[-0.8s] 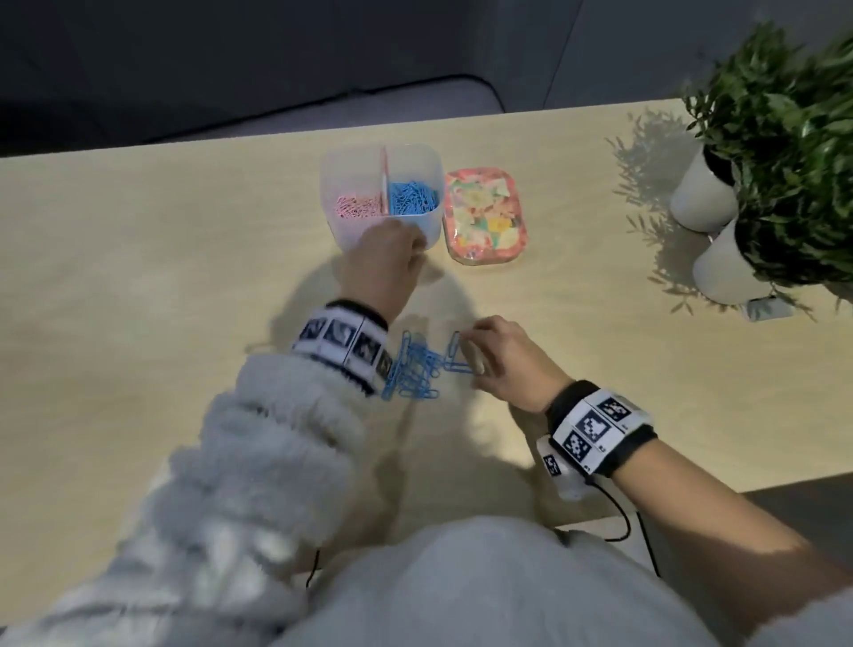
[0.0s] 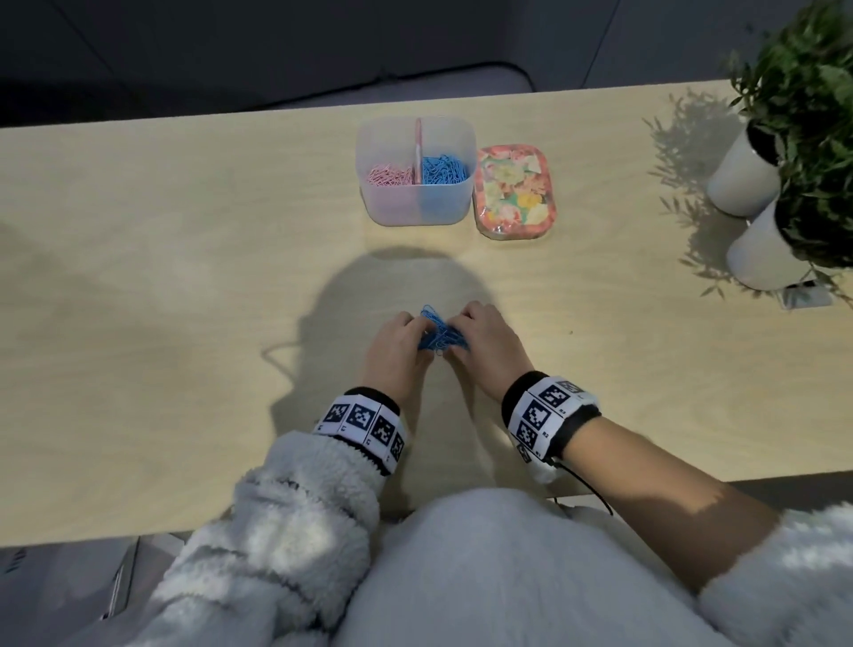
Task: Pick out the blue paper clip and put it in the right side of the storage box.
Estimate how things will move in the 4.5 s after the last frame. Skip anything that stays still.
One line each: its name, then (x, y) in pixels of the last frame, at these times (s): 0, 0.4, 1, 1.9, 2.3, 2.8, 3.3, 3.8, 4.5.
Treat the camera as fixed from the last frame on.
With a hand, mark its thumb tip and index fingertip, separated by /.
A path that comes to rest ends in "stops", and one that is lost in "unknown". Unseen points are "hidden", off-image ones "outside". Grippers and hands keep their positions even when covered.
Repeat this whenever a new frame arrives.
floral lid: (513, 191) (513, 191) (513, 191) (513, 191) (513, 191) (513, 191) (513, 191) (513, 191) (516, 168)
large bunch of blue paper clips: (440, 332) (455, 327) (455, 137) hidden hidden hidden hidden hidden hidden
small bunch of blue paper clips: hidden hidden (464, 345) (464, 345) (458, 342) (459, 348) (519, 295) hidden hidden
blue paper clip: hidden hidden (442, 302) (442, 302) (442, 302) (442, 302) (442, 302) (448, 299) (412, 232)
left hand: (429, 351)/(430, 329) (422, 347)/(420, 337) (410, 344)/(416, 329) (442, 179)/(453, 174) (394, 326)/(385, 321) (438, 325)/(433, 312) (414, 296)/(415, 288) (443, 302)/(429, 294) (442, 274)/(431, 252)
right hand: (446, 345)/(447, 324) (468, 336)/(469, 330) (460, 157)/(475, 149) (473, 327)/(472, 315) (461, 349)/(464, 341) (479, 351)/(465, 343) (512, 303)/(504, 304) (461, 136)/(455, 130) (518, 222)/(553, 231)

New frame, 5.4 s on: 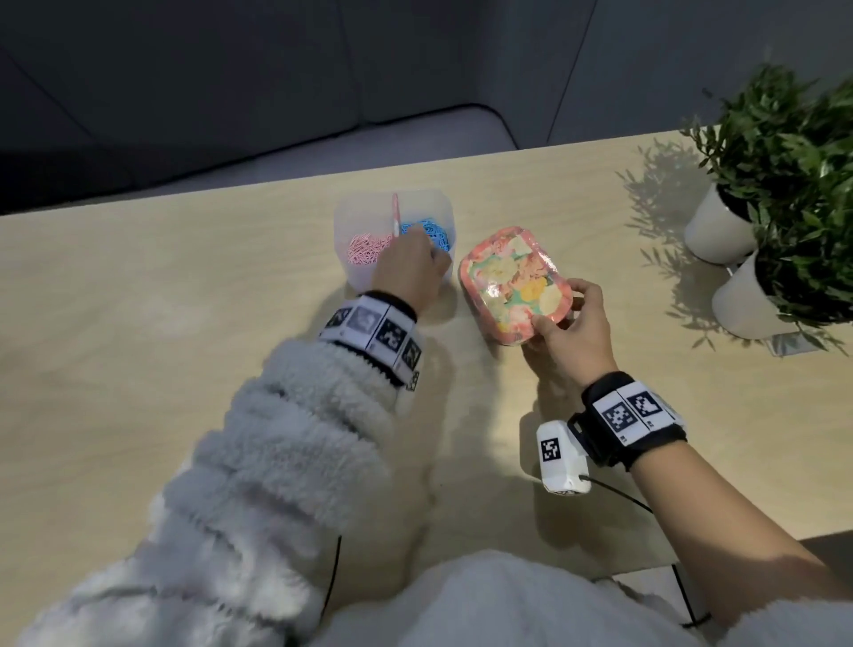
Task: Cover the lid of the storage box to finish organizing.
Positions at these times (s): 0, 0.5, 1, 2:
floral lid: (514, 284) (536, 247) (490, 279) (401, 306)
translucent divided storage box: (395, 237) (397, 242) (405, 289) (415, 319)
left hand: (434, 250)/(431, 258) (354, 213)/(345, 188) (353, 289)/(351, 269) (345, 264)/(355, 261)
right hand: (538, 320)/(565, 285) (573, 269)/(592, 227) (565, 222)/(553, 217) (448, 239)/(444, 250)

